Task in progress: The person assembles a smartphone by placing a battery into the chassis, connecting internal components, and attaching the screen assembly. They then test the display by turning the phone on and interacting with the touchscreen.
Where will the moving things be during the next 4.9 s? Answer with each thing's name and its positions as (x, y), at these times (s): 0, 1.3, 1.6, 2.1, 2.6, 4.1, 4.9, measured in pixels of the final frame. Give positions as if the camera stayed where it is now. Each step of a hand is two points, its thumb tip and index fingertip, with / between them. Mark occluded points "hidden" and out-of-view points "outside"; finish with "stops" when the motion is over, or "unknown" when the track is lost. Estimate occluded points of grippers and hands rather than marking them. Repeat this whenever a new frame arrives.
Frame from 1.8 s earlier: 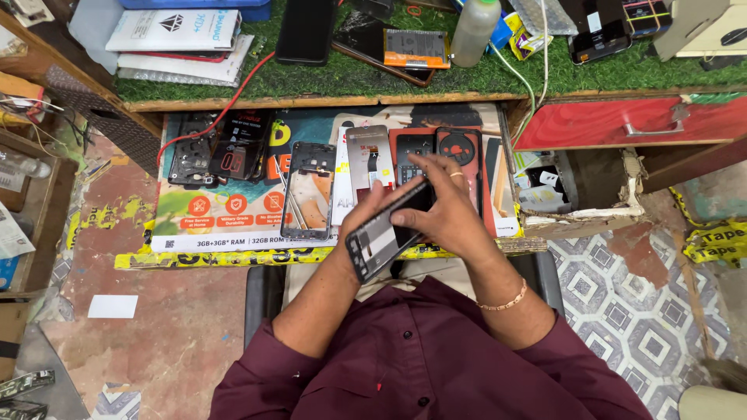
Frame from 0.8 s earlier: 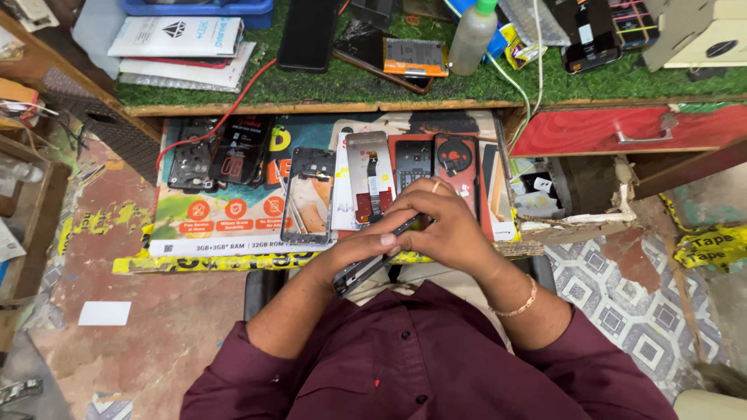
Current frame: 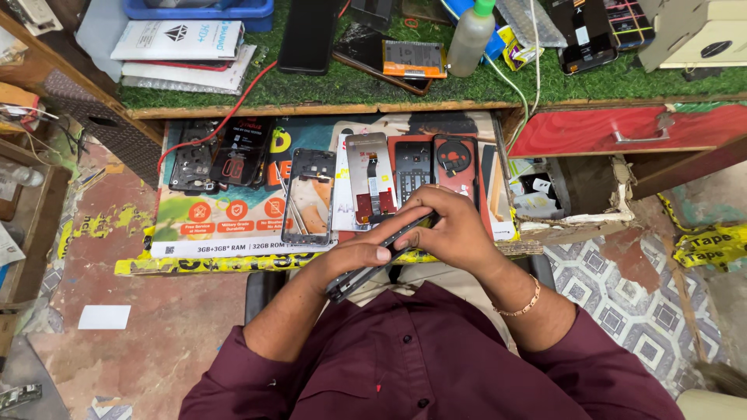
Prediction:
phone chassis with motherboard: (373, 261) (390, 251) (395, 192) (410, 180) (402, 183) (376, 186) (373, 185)
left hand: (386, 258)/(423, 212) (398, 202)/(415, 163) (359, 138)/(373, 130) (364, 130)/(376, 130) (355, 131)/(367, 128) (352, 161)/(338, 116) (336, 148)/(336, 125)
right hand: (398, 242)/(408, 216) (386, 254)/(408, 178) (442, 242)/(402, 195) (422, 226)/(411, 168) (416, 222)/(405, 175) (380, 244)/(395, 220) (382, 234)/(389, 198)

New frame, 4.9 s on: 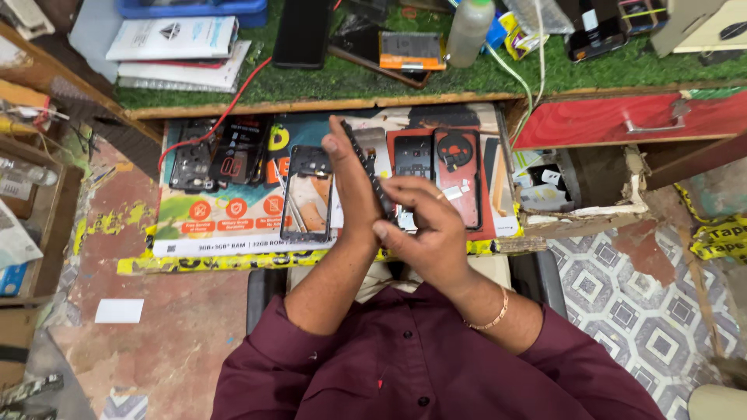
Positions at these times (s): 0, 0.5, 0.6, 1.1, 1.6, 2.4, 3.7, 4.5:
phone chassis with motherboard: (369, 177) (377, 171) (379, 175) (383, 183) (336, 204) (326, 202) (311, 233) (353, 259)
SK Royal replacement screen: (376, 152) (376, 152) (376, 152) (376, 152) (376, 152) (377, 155) (420, 188) (467, 336)
left hand: (330, 141)/(333, 117) (330, 136)/(343, 125) (332, 139)/(346, 129) (357, 133)/(357, 126) (319, 163)/(344, 166) (285, 154)/(340, 150) (245, 177)/(329, 171) (288, 234)/(351, 192)
right hand: (378, 227)/(385, 190) (385, 212)/(389, 179) (385, 209)/(389, 178) (382, 221)/(387, 190) (408, 182)/(405, 168) (404, 159)/(389, 146) (494, 178)/(425, 151) (476, 313)/(471, 208)

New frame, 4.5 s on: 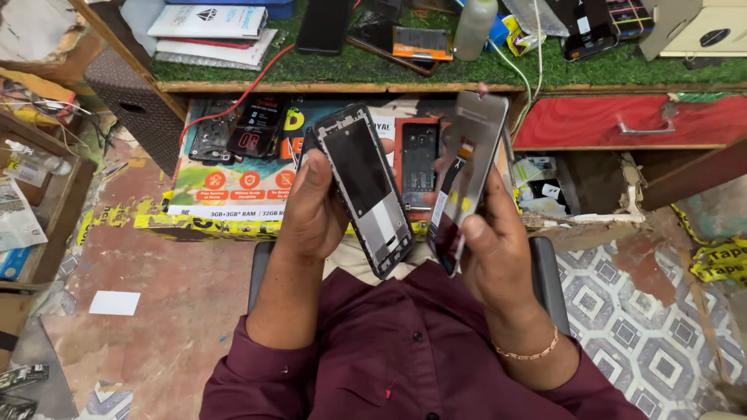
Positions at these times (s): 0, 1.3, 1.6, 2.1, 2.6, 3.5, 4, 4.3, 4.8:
phone chassis with motherboard: (364, 190) (347, 165) (365, 173) (370, 176) (390, 189) (381, 221) (390, 241) (393, 255) (390, 277)
SK Royal replacement screen: (466, 181) (459, 173) (476, 174) (491, 170) (429, 181) (388, 220) (396, 240) (403, 255) (395, 279)
left hand: (311, 153)/(365, 135) (308, 175)/(330, 108) (333, 191)/(332, 93) (340, 194)/(337, 99) (378, 212)/(371, 121) (371, 241)/(397, 149) (381, 266)/(415, 169) (400, 253)/(429, 185) (405, 279)/(437, 246)
right hand: (472, 218)/(468, 149) (450, 234)/(520, 153) (455, 232)/(512, 140) (456, 229)/(518, 146) (419, 253)/(451, 159) (405, 268)/(401, 207) (410, 263)/(391, 228) (423, 252)/(414, 227) (438, 244)/(434, 231)

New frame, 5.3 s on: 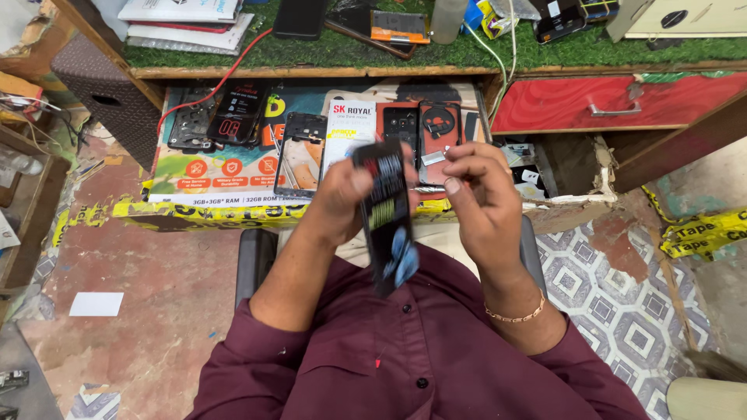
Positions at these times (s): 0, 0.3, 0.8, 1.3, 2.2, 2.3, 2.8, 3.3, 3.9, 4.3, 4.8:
phone chassis with motherboard: hidden hidden hidden hidden hidden hidden hidden hidden (390, 190) (379, 200) (345, 170)
SK Royal replacement screen: (386, 217) (367, 166) (372, 169) (372, 174) (368, 173) (367, 173) (367, 166) (370, 163) (390, 205) (383, 208) hidden
left hand: (361, 178)/(403, 153) (309, 126)/(363, 111) (309, 134)/(367, 116) (304, 138)/(366, 113) (303, 146)/(345, 119) (301, 147)/(344, 118) (303, 149)/(337, 104) (339, 158)/(317, 111) (359, 220)/(339, 166) (348, 203)/(307, 129) (291, 166)/(362, 126)
right hand: (449, 182)/(451, 171) (403, 253)/(414, 199) (411, 215)/(411, 206) (408, 237)/(472, 214) (414, 238)/(426, 236) (412, 239)/(434, 222) (419, 224)/(430, 225) (464, 216)/(476, 183) (470, 208)/(463, 192) (458, 223)/(460, 208) (401, 226)/(391, 221)

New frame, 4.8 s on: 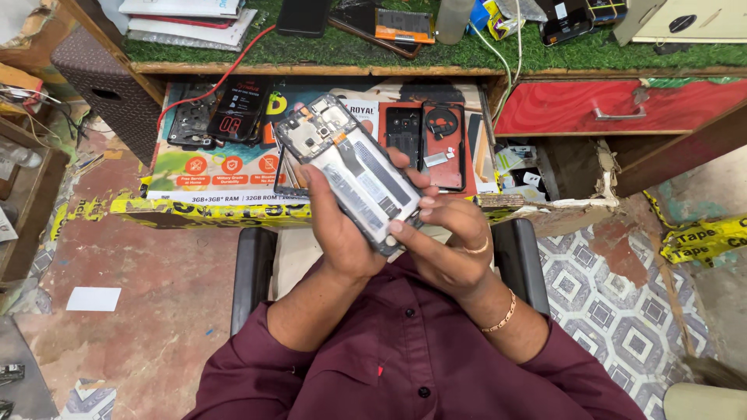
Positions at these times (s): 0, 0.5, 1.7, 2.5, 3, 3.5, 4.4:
phone chassis with motherboard: (350, 173) (348, 171) (347, 161) (411, 176) (411, 167) (413, 167) (418, 165)
left hand: (296, 167)/(369, 128) (297, 156)/(361, 139) (306, 150)/(390, 157) (392, 221)/(426, 173) (398, 214)/(426, 166) (402, 214)/(428, 173) (406, 210)/(435, 167)
right hand: (406, 230)/(397, 225) (404, 223)/(416, 202) (396, 249)/(407, 216) (415, 202)/(463, 172) (412, 195)/(431, 166) (419, 194)/(433, 172) (416, 193)/(429, 161)

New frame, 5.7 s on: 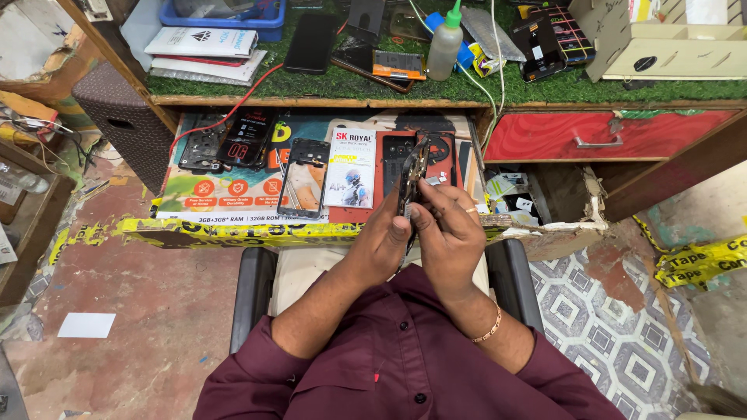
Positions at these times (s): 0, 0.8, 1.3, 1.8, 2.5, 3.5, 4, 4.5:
phone chassis with motherboard: (412, 187) (410, 207) (403, 214) (413, 232) (408, 221) (406, 215) (406, 217) (425, 211)
left hand: (399, 225)/(415, 169) (397, 206)/(420, 189) (403, 212)/(395, 189) (411, 240)/(397, 214) (408, 225)/(393, 204) (405, 218)/(394, 191) (406, 219)/(395, 200) (412, 235)/(409, 187)
right hand: (411, 208)/(422, 183) (415, 203)/(423, 194) (411, 216)/(418, 206) (426, 237)/(460, 205) (418, 221)/(434, 193) (417, 216)/(422, 192) (413, 218)/(420, 198) (440, 190)/(444, 165)

